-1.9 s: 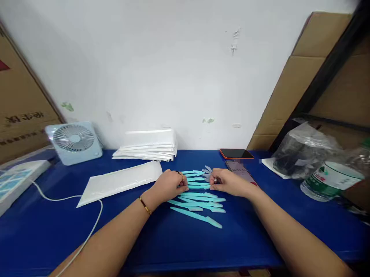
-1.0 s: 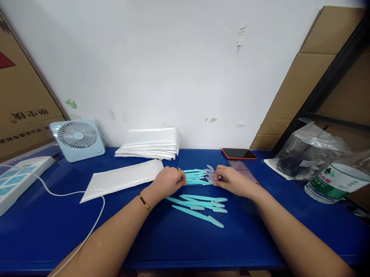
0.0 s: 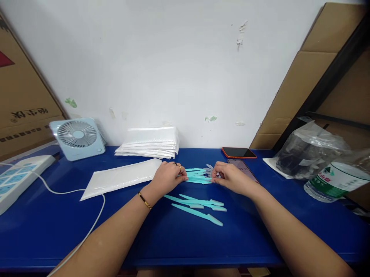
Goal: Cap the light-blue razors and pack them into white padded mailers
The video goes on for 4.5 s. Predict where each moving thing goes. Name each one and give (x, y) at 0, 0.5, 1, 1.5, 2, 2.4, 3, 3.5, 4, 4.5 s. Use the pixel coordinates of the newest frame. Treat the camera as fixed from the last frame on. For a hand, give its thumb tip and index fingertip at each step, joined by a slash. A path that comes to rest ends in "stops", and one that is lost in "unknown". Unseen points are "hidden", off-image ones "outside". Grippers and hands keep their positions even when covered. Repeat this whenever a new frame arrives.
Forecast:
light-blue razor: (198, 214) (198, 214) (198, 214) (198, 214) (198, 214) (198, 214) (198, 214) (198, 214) (196, 194) (185, 168)
light-blue razor: (183, 202) (183, 202) (183, 202) (183, 202) (183, 202) (183, 202) (192, 192) (192, 183) hidden hidden
light-blue razor: (203, 203) (203, 203) (203, 203) (203, 203) (198, 198) (189, 179) hidden hidden hidden hidden
light-blue razor: (205, 202) (205, 202) (196, 195) (192, 176) hidden hidden hidden hidden hidden hidden
translucent razor cap: (217, 222) (217, 222) (217, 222) (217, 222) (217, 222) (217, 222) (217, 222) (217, 222) (212, 196) (217, 164)
left hand: (188, 177)/(184, 179) (184, 174)/(184, 173) (193, 196)/(191, 196) (184, 176)/(183, 179) (193, 201)/(190, 198) (184, 182)/(182, 179) (191, 191)/(188, 191) (189, 182)/(186, 184) (194, 193)/(191, 193) (183, 169)/(183, 171)
right hand: (212, 179)/(215, 181) (216, 175)/(217, 178) (212, 193)/(213, 194) (212, 177)/(209, 177) (221, 205)/(221, 202) (219, 177)/(220, 176) (207, 188)/(208, 193) (216, 175)/(214, 176) (213, 191)/(211, 192) (222, 165)/(217, 160)

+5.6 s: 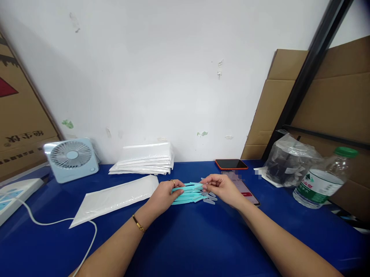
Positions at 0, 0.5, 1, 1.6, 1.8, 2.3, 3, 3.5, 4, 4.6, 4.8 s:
light-blue razor: (187, 188) (186, 188) (187, 191) (185, 189) (186, 186) (185, 178) (182, 178) stops
light-blue razor: hidden hidden hidden hidden hidden hidden hidden (183, 191) (182, 183) (184, 187) (187, 184)
translucent razor cap: (201, 185) (204, 180) (202, 187) (204, 180) (201, 185) (193, 177) stops
translucent razor cap: hidden hidden hidden hidden hidden hidden hidden (213, 196) (206, 184) (197, 186) (200, 184)
left hand: (182, 190)/(184, 190) (182, 189)/(183, 190) (184, 192)/(183, 194) (182, 189)/(182, 191) (181, 187)/(183, 188) (182, 177)/(185, 173) (195, 215)/(195, 195) (177, 191)/(176, 193) (176, 185)/(176, 188) (181, 186)/(182, 187) (182, 192)/(182, 187)
right hand: (204, 187)/(202, 185) (210, 182)/(206, 182) (210, 188)/(206, 187) (204, 184)/(203, 188) (204, 181)/(201, 183) (200, 194)/(200, 177) (214, 213)/(209, 192) (215, 196)/(215, 196) (208, 186)/(205, 187) (200, 185)/(195, 187) (206, 182)/(202, 181)

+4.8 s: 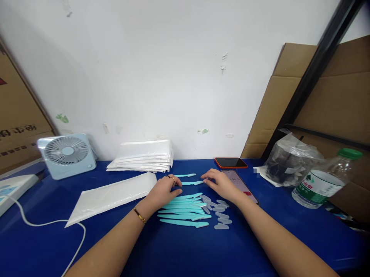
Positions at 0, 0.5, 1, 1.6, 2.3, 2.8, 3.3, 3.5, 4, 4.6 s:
light-blue razor: hidden hidden hidden (184, 196) (185, 190) (186, 188) (187, 188) (187, 188) hidden hidden
light-blue razor: hidden hidden hidden hidden hidden hidden (186, 198) (186, 199) (184, 190) (187, 185)
translucent razor cap: hidden hidden hidden hidden hidden hidden (205, 200) (206, 197) (206, 187) (202, 185)
translucent razor cap: hidden hidden hidden (206, 195) (200, 190) (198, 186) hidden hidden hidden hidden
left hand: (181, 191)/(181, 186) (177, 190)/(177, 191) (182, 190)/(182, 190) (180, 197)/(179, 196) (181, 191)/(179, 196) (184, 190)/(183, 191) (181, 197)/(181, 198) (181, 200)/(180, 198) (180, 189)/(180, 190) (182, 186)/(179, 192)
right hand: (205, 181)/(201, 180) (207, 191)/(205, 193) (200, 189)/(196, 190) (209, 195)/(208, 195) (204, 190)/(203, 192) (203, 188)/(199, 189) (209, 200)/(209, 200) (209, 196)/(210, 198) (209, 187)/(208, 187) (205, 187)/(204, 187)

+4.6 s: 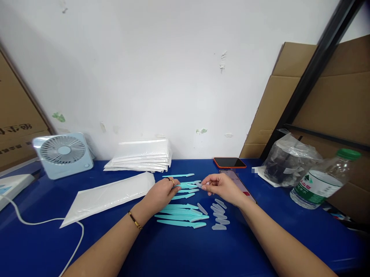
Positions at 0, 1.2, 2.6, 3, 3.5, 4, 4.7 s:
light-blue razor: (179, 206) (179, 206) (182, 203) (183, 189) (185, 186) (183, 188) hidden
light-blue razor: hidden hidden hidden (178, 210) (178, 210) (178, 210) (183, 194)
translucent razor cap: hidden hidden hidden (216, 207) (216, 207) (216, 207) (205, 192)
translucent razor cap: (220, 203) hidden (219, 202) (207, 179) (199, 180) hidden hidden
left hand: (180, 187)/(176, 192) (178, 196)/(177, 198) (179, 203)/(178, 204) (181, 190)/(179, 192) (181, 189)/(181, 190) (181, 191)/(182, 188) (179, 191)/(177, 196)
right hand: (203, 187)/(202, 187) (203, 208)/(205, 206) (224, 205)/(222, 202) (208, 178)/(207, 176) (204, 178)/(205, 178) (207, 185)/(207, 186) (211, 196)/(210, 197)

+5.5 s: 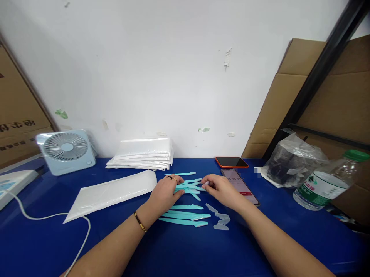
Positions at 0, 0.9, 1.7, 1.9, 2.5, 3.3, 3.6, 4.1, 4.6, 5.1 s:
light-blue razor: (183, 207) (187, 199) hidden hidden hidden hidden hidden hidden hidden hidden
light-blue razor: (184, 215) (184, 215) (187, 210) (186, 204) (187, 197) (187, 190) hidden hidden hidden hidden
light-blue razor: hidden (184, 215) (186, 211) (186, 204) (185, 211) (185, 211) (187, 210) (188, 196) (187, 188) (188, 190)
translucent razor cap: (224, 221) (224, 221) (224, 221) (224, 221) (224, 221) (224, 221) (224, 221) (209, 196) (204, 186) (204, 188)
translucent razor cap: (222, 215) (222, 215) (215, 211) (212, 202) (205, 196) (200, 189) hidden hidden hidden hidden
translucent razor cap: (212, 209) (205, 201) hidden hidden hidden hidden hidden hidden hidden hidden
left hand: (184, 190)/(183, 185) (184, 200)/(182, 201) (185, 211)/(184, 210) (184, 199)/(182, 204) (185, 200)/(183, 204) (186, 192)/(187, 190) (188, 211)/(187, 204) (183, 196)/(182, 201) (181, 187)/(179, 193) (181, 188)/(180, 194)
right hand: (205, 186)/(203, 187) (206, 199)/(205, 202) (218, 215)/(217, 212) (213, 204)/(213, 203) (208, 196)/(207, 197) (202, 193)/(197, 190) (222, 215)/(217, 210) (215, 197)/(213, 199) (209, 188)/(210, 191) (209, 190)/(209, 192)

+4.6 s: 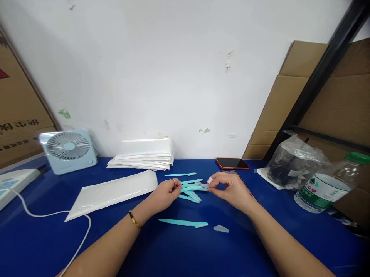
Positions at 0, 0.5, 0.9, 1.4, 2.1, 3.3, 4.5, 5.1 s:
light-blue razor: (183, 222) (183, 222) (183, 222) (183, 222) (187, 214) hidden hidden hidden
translucent razor cap: (221, 229) (221, 229) (221, 229) (221, 229) (212, 213) hidden hidden hidden
bunch of light-blue razors: hidden hidden hidden hidden hidden (191, 194) (185, 192) (200, 200)
left hand: (181, 187)/(180, 193) (182, 188)/(180, 194) (182, 188)/(181, 194) (185, 189)/(185, 196) (184, 216)/(186, 214) (190, 201)/(189, 189) unknown
right hand: (210, 188)/(211, 191) (209, 190)/(210, 192) (209, 191)/(210, 192) (204, 194)/(204, 194) (219, 215)/(215, 215) (194, 203)/(190, 189) (175, 192)/(178, 190) (199, 219)/(198, 205)

